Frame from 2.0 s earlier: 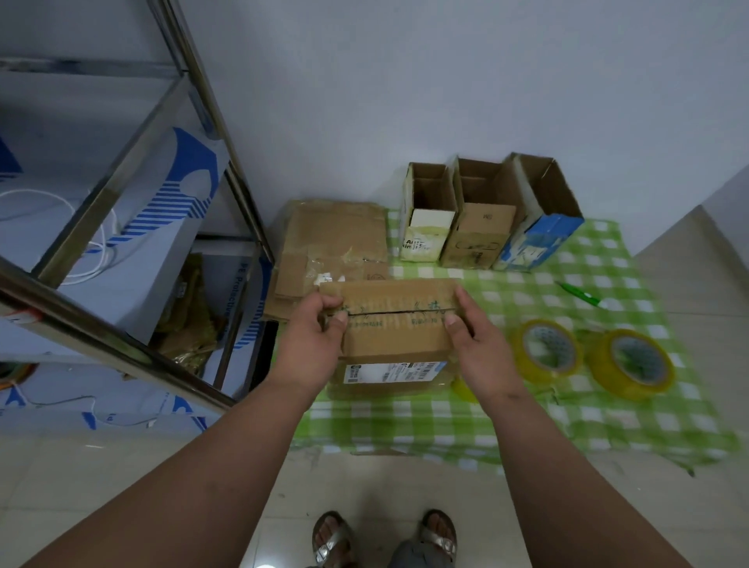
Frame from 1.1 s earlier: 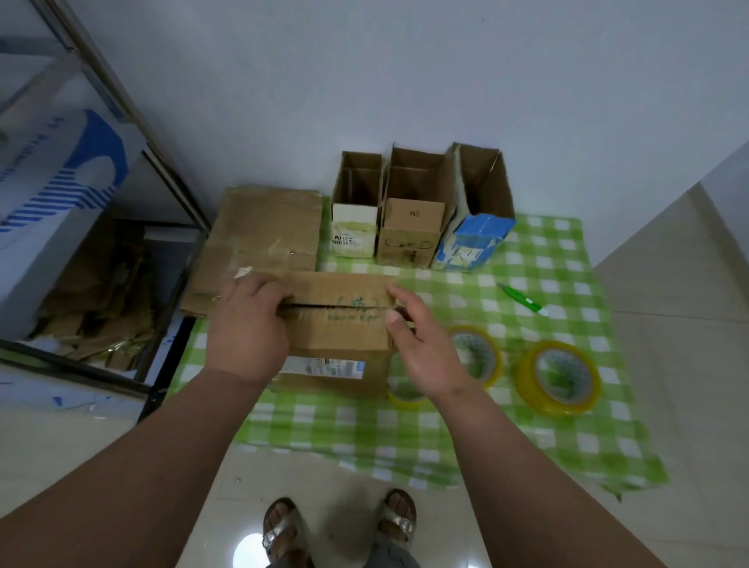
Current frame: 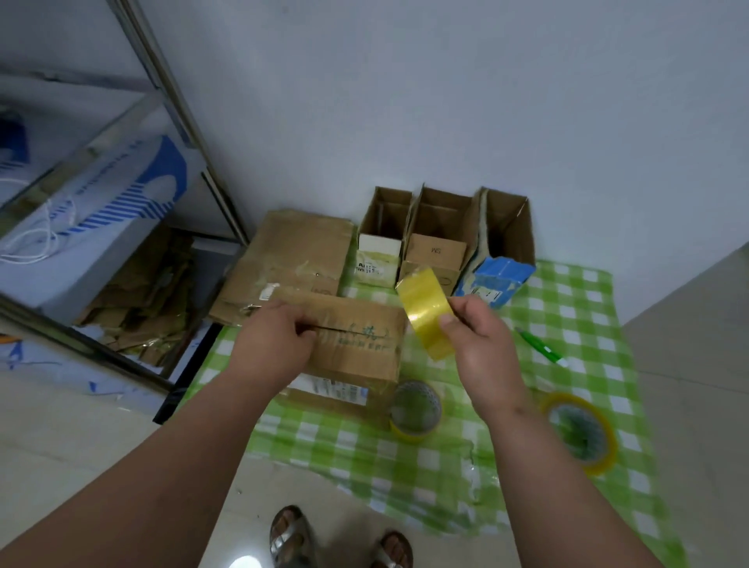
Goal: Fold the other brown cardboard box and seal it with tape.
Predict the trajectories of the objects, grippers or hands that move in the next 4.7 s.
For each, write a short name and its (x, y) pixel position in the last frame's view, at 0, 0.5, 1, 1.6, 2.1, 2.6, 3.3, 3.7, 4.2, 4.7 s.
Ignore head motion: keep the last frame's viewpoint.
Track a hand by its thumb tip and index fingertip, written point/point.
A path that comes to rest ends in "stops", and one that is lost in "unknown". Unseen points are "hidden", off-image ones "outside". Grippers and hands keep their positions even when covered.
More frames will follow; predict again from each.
brown cardboard box with shipping label: (342, 350) (286, 362) (286, 362) (286, 362) (286, 362) (286, 362) (286, 362) (286, 362) (286, 362) (300, 358)
yellow packing tape roll: (426, 313) (339, 307) (331, 305) (343, 312) (341, 317) (331, 318) (361, 326) stops
left hand: (310, 325)/(315, 317) (281, 270)/(314, 292) (289, 306)/(288, 311) (252, 292)/(254, 300) (246, 291)/(248, 291) (239, 307)/(246, 308) (221, 324)/(224, 322) (239, 322)/(238, 321) (252, 322)/(243, 325) (305, 324)/(291, 293)
right hand: (441, 314)/(431, 311) (326, 327)/(324, 315) (314, 317)/(318, 311) (314, 306)/(360, 302) (334, 300)/(356, 312) (335, 295)/(339, 285) (337, 294)/(356, 301) (343, 294)/(363, 305) (343, 296)/(373, 316) (344, 287)/(371, 318)

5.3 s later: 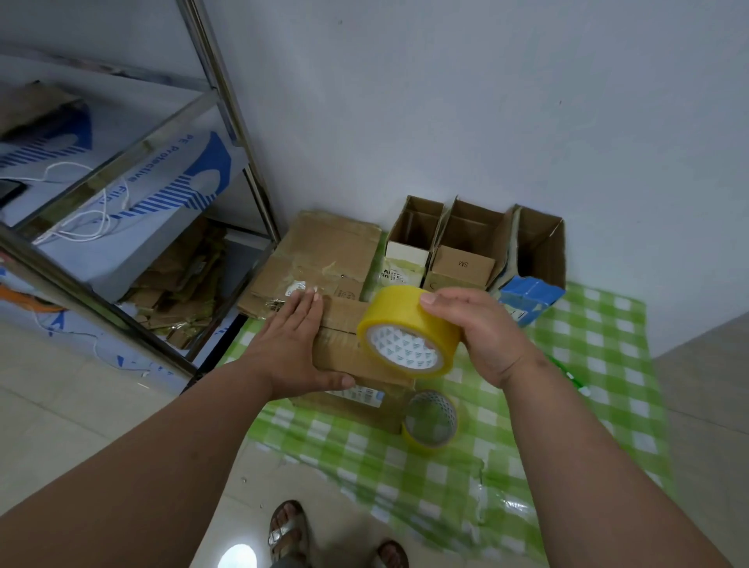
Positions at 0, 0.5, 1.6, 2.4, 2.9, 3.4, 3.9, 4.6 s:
brown cardboard box with shipping label: (345, 361) (357, 356) (355, 349) (347, 346) (356, 348) (365, 355) (370, 339) (347, 360)
yellow packing tape roll: (408, 331) (469, 342) (461, 363) (463, 365) (473, 385) (463, 393) (459, 406) (436, 450)
left hand: (354, 382)/(316, 289) (354, 378)/(315, 284) (405, 387)/(388, 303) (428, 379)/(387, 298) (423, 378)/(382, 300) (422, 378)/(376, 315) (390, 390)/(379, 358) (390, 423)/(370, 382)
right hand: (416, 297)/(413, 318) (462, 299)/(460, 305) (456, 326)/(454, 330) (471, 341)/(476, 350) (472, 354)/(475, 362) (460, 366)/(462, 372) (455, 386)/(466, 394) (427, 432)/(438, 444)

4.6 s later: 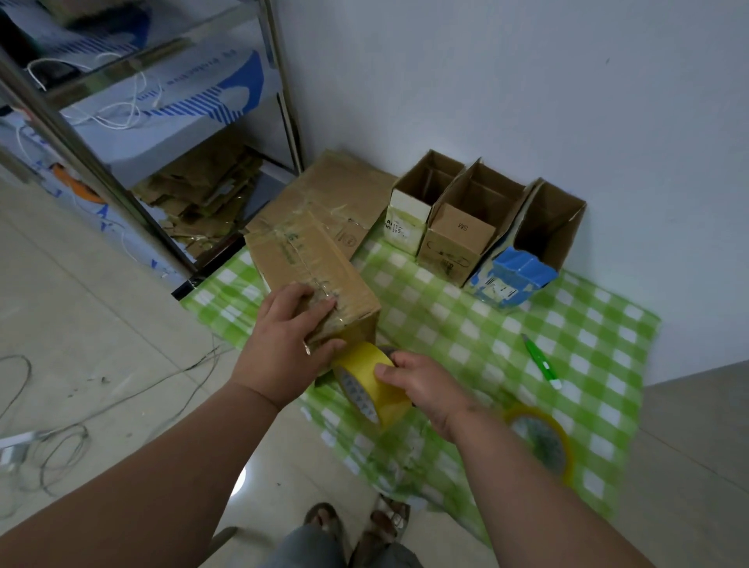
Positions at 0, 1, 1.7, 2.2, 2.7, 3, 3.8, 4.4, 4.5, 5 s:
yellow packing tape roll: (371, 383) (366, 398) (383, 387) (383, 385) (381, 388) (380, 387) (377, 394) (378, 395) (379, 395) (371, 401)
green utility knife: (542, 361) (542, 361) (534, 346) (513, 368) (428, 335) (406, 340) (368, 348) (364, 345) (364, 344) (407, 331)
left hand: (336, 349)/(328, 308) (346, 361)/(331, 346) (362, 355)/(351, 348) (362, 358)/(351, 350) (359, 362)/(347, 353) (359, 362)/(348, 353) (351, 353)/(353, 356) (348, 355)/(351, 359) stops
right hand: (368, 366)/(374, 378) (369, 396)/(372, 406) (516, 374)/(522, 351) (524, 383)/(524, 377) (430, 348)/(418, 329) (406, 351)/(400, 338) (370, 343)/(358, 333) (366, 341)/(359, 331) (366, 340)/(360, 332) (410, 328)/(409, 326)

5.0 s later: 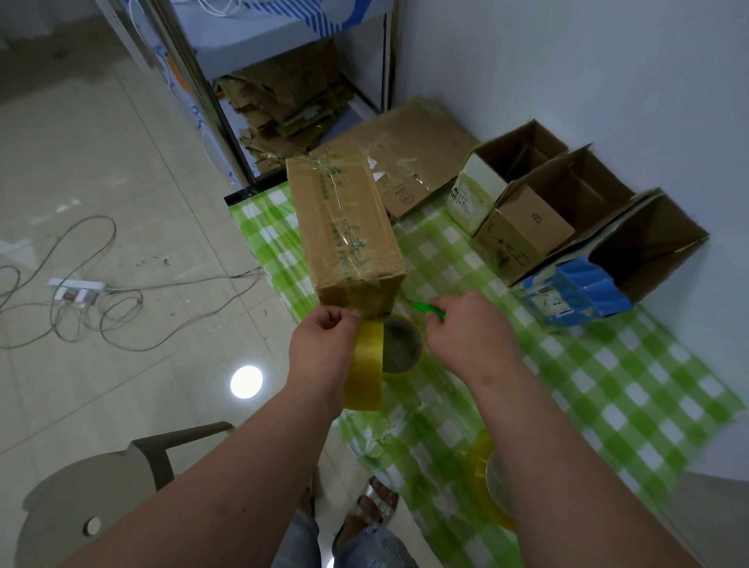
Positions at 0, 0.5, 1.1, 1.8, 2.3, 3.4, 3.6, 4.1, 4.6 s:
yellow packing tape roll: (363, 364) (342, 381) (306, 360) (300, 372) (320, 367) (378, 380) (386, 369) (373, 326) (377, 291)
green utility knife: (428, 309) (435, 354) hidden hidden (457, 367) stops
left hand: (355, 310)/(355, 320) (336, 320)/(337, 335) (351, 285)/(313, 311) (333, 295)/(314, 312) (312, 309)/(312, 319) (276, 308)/(257, 279) (298, 305)/(296, 296) (280, 263)/(270, 262) (301, 241)/(298, 239)
right hand: (432, 307)/(433, 306) (452, 340)/(454, 314) (363, 282)/(367, 241) (390, 282)/(374, 239) (333, 349)/(344, 385) (357, 360)/(394, 375) (361, 361)/(392, 364) (381, 335)/(387, 320) (380, 284)/(397, 285)

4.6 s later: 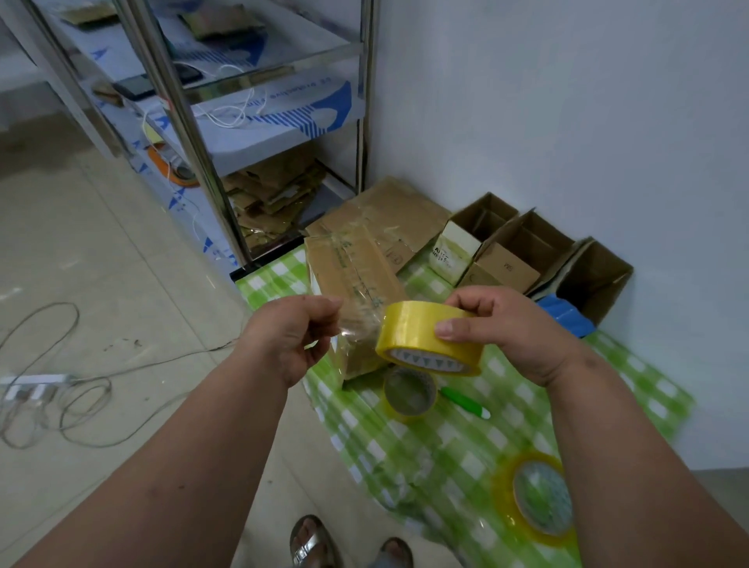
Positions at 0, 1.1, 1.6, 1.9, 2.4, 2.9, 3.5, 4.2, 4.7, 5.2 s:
yellow packing tape roll: (429, 337) (473, 302) (461, 308) (451, 315) (446, 319) (443, 317) (433, 318) (411, 326) (402, 324) (397, 323)
left hand: (342, 305)/(340, 305) (321, 324)/(321, 328) (323, 328)/(324, 333) (328, 329)/(335, 335) (337, 364)/(327, 345) (321, 367)/(323, 348) (333, 359)/(331, 344) (343, 320)/(315, 306) (329, 337)/(315, 304) (316, 338)/(298, 307)
right hand: (439, 331)/(438, 331) (434, 274)/(458, 283) (422, 288)/(442, 290) (411, 297)/(433, 300) (411, 297)/(426, 303) (418, 290)/(434, 301) (406, 297)/(423, 295) (407, 318)/(396, 305) (371, 335)/(395, 319) (369, 326)/(395, 320)

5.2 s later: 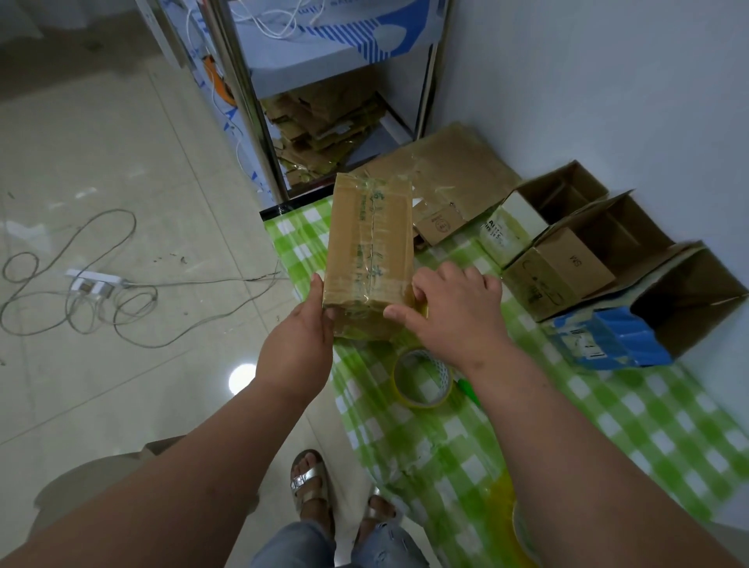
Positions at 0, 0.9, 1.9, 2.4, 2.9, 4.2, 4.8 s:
brown cardboard box with shipping label: (370, 253) (369, 251) (358, 245) (467, 251) (477, 269) (470, 279) (470, 279)
yellow packing tape roll: (421, 308) (428, 306) (394, 336) (418, 359) (407, 328) (391, 353) (399, 354)
left hand: (328, 305)/(315, 267) (368, 302)/(319, 273) (311, 261)/(307, 266) (399, 208)/(387, 222) (432, 263)/(422, 231) (400, 311)/(402, 315) (400, 307)/(403, 305)
right hand: (388, 305)/(421, 303) (395, 308)/(417, 300) (369, 342)/(384, 297) (391, 317)/(422, 296) (397, 314)/(436, 304) (396, 340)/(389, 348) (489, 403)/(484, 386)

